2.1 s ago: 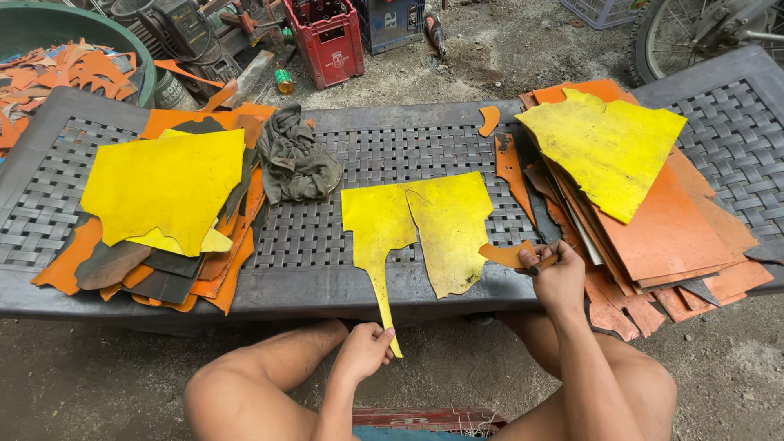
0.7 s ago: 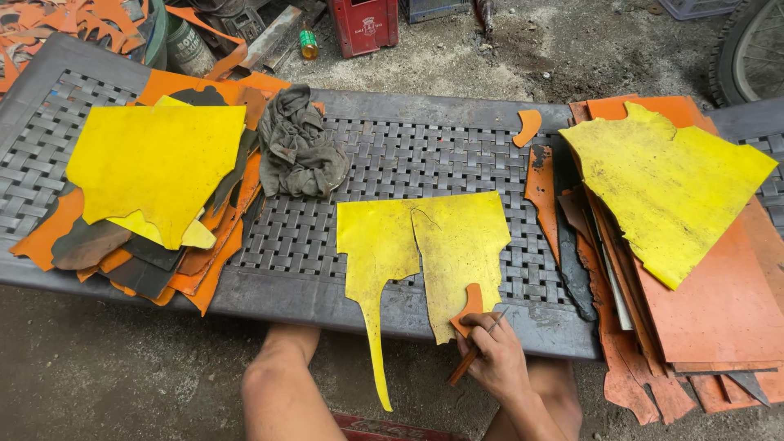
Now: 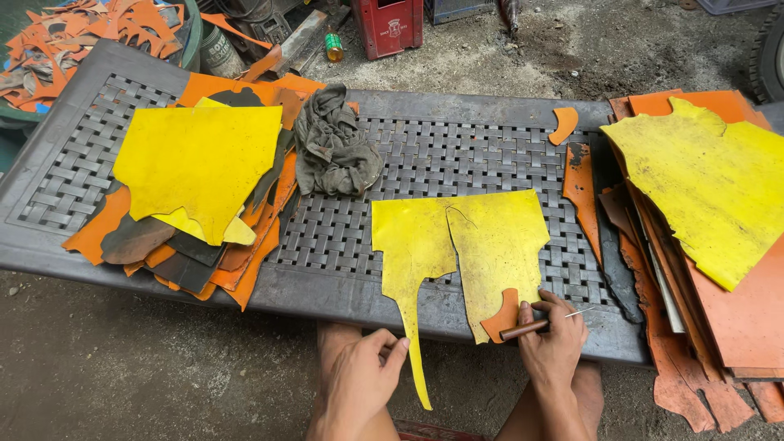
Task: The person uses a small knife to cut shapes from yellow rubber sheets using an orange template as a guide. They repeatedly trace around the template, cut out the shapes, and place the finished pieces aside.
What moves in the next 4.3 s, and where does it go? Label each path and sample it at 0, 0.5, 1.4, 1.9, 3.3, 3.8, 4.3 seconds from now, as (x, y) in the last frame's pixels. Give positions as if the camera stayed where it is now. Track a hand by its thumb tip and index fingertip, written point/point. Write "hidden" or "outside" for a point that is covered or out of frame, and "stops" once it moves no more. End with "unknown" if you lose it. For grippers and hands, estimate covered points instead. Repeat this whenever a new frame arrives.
yellow rubber sheet with a long thin tail: (456, 245) (431, 260) (433, 263) (431, 262) stops
left hand: (408, 357)/(402, 360) (452, 394)/(437, 402) (481, 313)/(479, 302) (381, 308)/(378, 298) (351, 300)/(345, 285) (351, 301)/(345, 285) unknown

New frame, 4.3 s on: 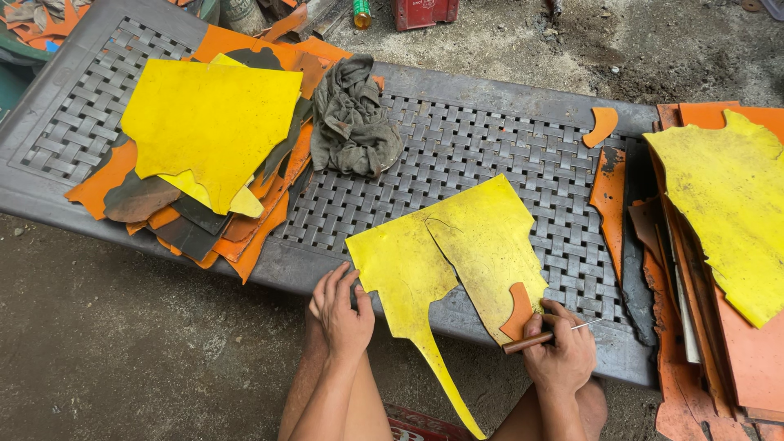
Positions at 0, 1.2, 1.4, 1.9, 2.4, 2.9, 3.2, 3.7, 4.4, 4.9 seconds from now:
curved orange template: (519, 311) (519, 311) (519, 311) (519, 311) (519, 311) (536, 307) (552, 284) (526, 299) (534, 297) (533, 298)
thin knife with a brown wooden handle: (538, 339) (537, 341) (537, 341) (538, 341) (538, 340) (550, 304) (565, 315) (549, 334) (547, 339) (546, 341)
right hand: (536, 315)/(543, 321) (536, 316)/(544, 323) (536, 315)/(544, 322) (537, 316)/(543, 323) (535, 315)/(543, 321) (533, 297)/(557, 286) (549, 301)/(554, 289) (531, 321)/(546, 297) (522, 329)/(541, 301) (523, 329)/(540, 302)

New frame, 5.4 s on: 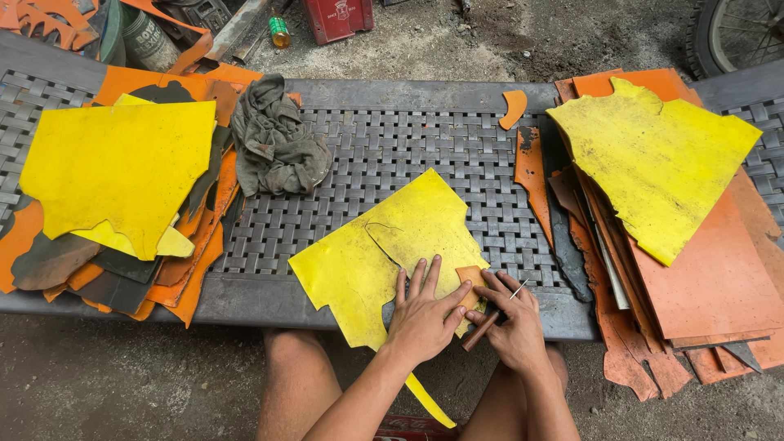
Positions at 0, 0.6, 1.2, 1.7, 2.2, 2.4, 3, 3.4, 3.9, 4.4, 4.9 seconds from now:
thin knife with a brown wooden handle: (488, 322) (488, 321) (561, 277) (534, 266) (485, 357) (473, 365) (451, 384) (575, 387) (530, 250) (466, 243) (443, 241)
left hand: (463, 308)/(469, 285) (461, 308)/(470, 283) (453, 298)/(462, 279) (460, 293)/(454, 294) (461, 295)/(451, 294) (458, 293)/(457, 289) (470, 311)/(475, 306) (472, 310)/(475, 301) (468, 306)/(468, 290) stops
right hand: (465, 317)/(477, 288) (466, 316)/(477, 287) (532, 256)/(507, 260) (502, 251)/(495, 268) (467, 325)/(470, 338) (460, 337)/(460, 328) (448, 340)/(452, 328) (573, 354)/(566, 352) (498, 242)/(503, 250) (442, 259)/(460, 273) (422, 247)/(440, 249)

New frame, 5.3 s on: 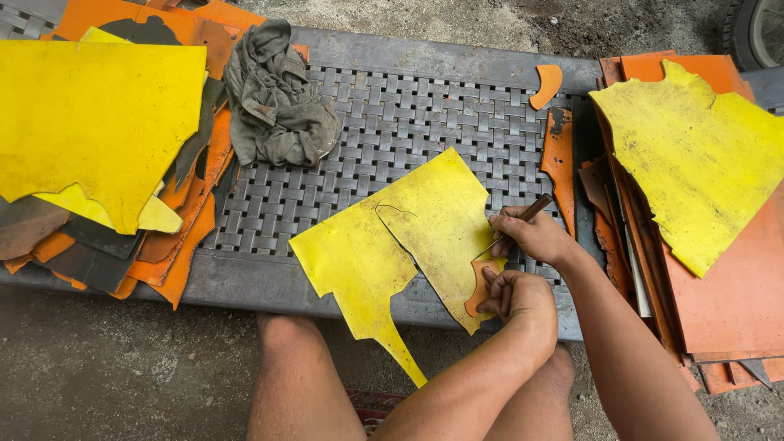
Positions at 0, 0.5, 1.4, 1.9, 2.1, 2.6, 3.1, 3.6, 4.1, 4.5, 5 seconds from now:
yellow rubber sheet with a long thin tail: (397, 238) (397, 238) (397, 238) (397, 238) (397, 248) (320, 234) (91, 133) (108, 105) (98, 103) (97, 120) (97, 120)
curved orange template: (483, 283) (483, 285) (498, 286) (549, 311) stops
thin knife with a brown wooden handle: (524, 217) (535, 212) (600, 411) (614, 429) (597, 412) (594, 379) (550, 355) (573, 396) (593, 406) (592, 393) (583, 388)
left hand: (483, 296)/(490, 273) (487, 298)/(491, 274) (534, 361)/(506, 307) (412, 381)/(414, 401) (392, 366)/(407, 366) (242, 351)/(269, 361) outside (171, 181)/(126, 157) (162, 178)/(131, 152) (393, 114)/(367, 90) (638, 140)/(619, 152)
right hand: (495, 219)/(493, 236) (509, 226)/(513, 234) (586, 373)/(568, 369) (607, 386)/(586, 383) (589, 374)/(569, 372) (590, 365)/(577, 369) (548, 345)/(538, 350) (562, 356)/(548, 357) (587, 378)/(574, 374) (583, 363)/(571, 359) (575, 360)/(567, 357)

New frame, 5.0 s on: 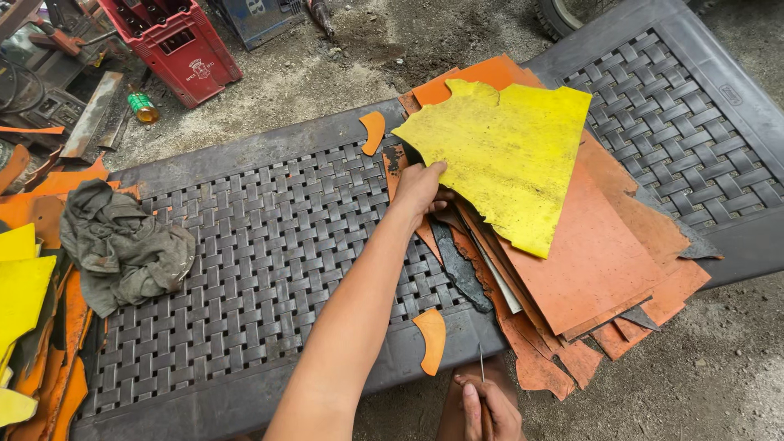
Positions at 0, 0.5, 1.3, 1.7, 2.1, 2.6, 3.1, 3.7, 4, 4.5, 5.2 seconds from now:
wide tapered yellow rubber sheet: (508, 149) (292, 313) (267, 359) (289, 352) (350, 360) (360, 356) stops
curved orange template: (432, 339) (432, 339) (436, 331) (445, 336) (449, 352) (432, 375) (313, 363) (272, 340) stops
thin knife with a brown wooden handle: (485, 410) (488, 429) (441, 356) (455, 352) (472, 393) (455, 426) (350, 413) (304, 371) (300, 373) stops
left hand: (444, 161)/(443, 172) (248, 382)/(258, 357) (219, 388)/(166, 379) (271, 408)/(209, 403) (326, 413)/(263, 392) (286, 429)/(263, 398) (276, 394)/(272, 363) (270, 369)/(252, 334) (266, 370)/(254, 337) (262, 371)/(251, 339) (256, 369)/(251, 337)
right hand: (470, 383)/(465, 381) (474, 395)/(467, 376) (415, 351)/(437, 339) (439, 349)/(451, 346) (445, 363)/(461, 372) (429, 390)/(441, 410) (328, 409)/(332, 361) (281, 376)/(302, 363) (276, 375)/(298, 364) stops

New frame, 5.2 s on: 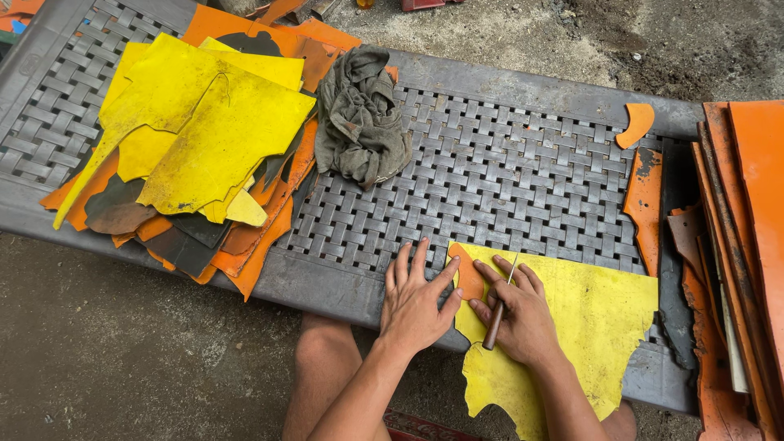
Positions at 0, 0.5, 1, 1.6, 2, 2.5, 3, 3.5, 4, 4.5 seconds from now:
curved orange template: (468, 272) (467, 271) (466, 272) (464, 262) (469, 269) (467, 266) (467, 264) (476, 288) (468, 281) (461, 275)
thin knife with a brown wooden handle: (497, 316) (497, 314) (496, 313) (491, 309) (531, 245) (516, 242) (500, 330) (514, 351) (515, 338) (482, 229)
left hand: (456, 292)/(456, 262) (442, 288)/(457, 260) (442, 288)/(455, 259) (459, 286)/(459, 264) (455, 292)/(456, 290) (456, 293)/(450, 300) (459, 289)/(454, 294) (461, 285)/(459, 284) (467, 284)/(466, 282) (488, 282)/(486, 276)
right hand: (469, 305)/(497, 308) (470, 304)/(498, 309) (470, 304)/(496, 307) (471, 302)/(488, 299) (500, 230)/(481, 243) (485, 231)/(471, 242) (485, 294)/(488, 302) (488, 316)/(474, 313) (498, 308)/(491, 316) (450, 239)/(468, 249)

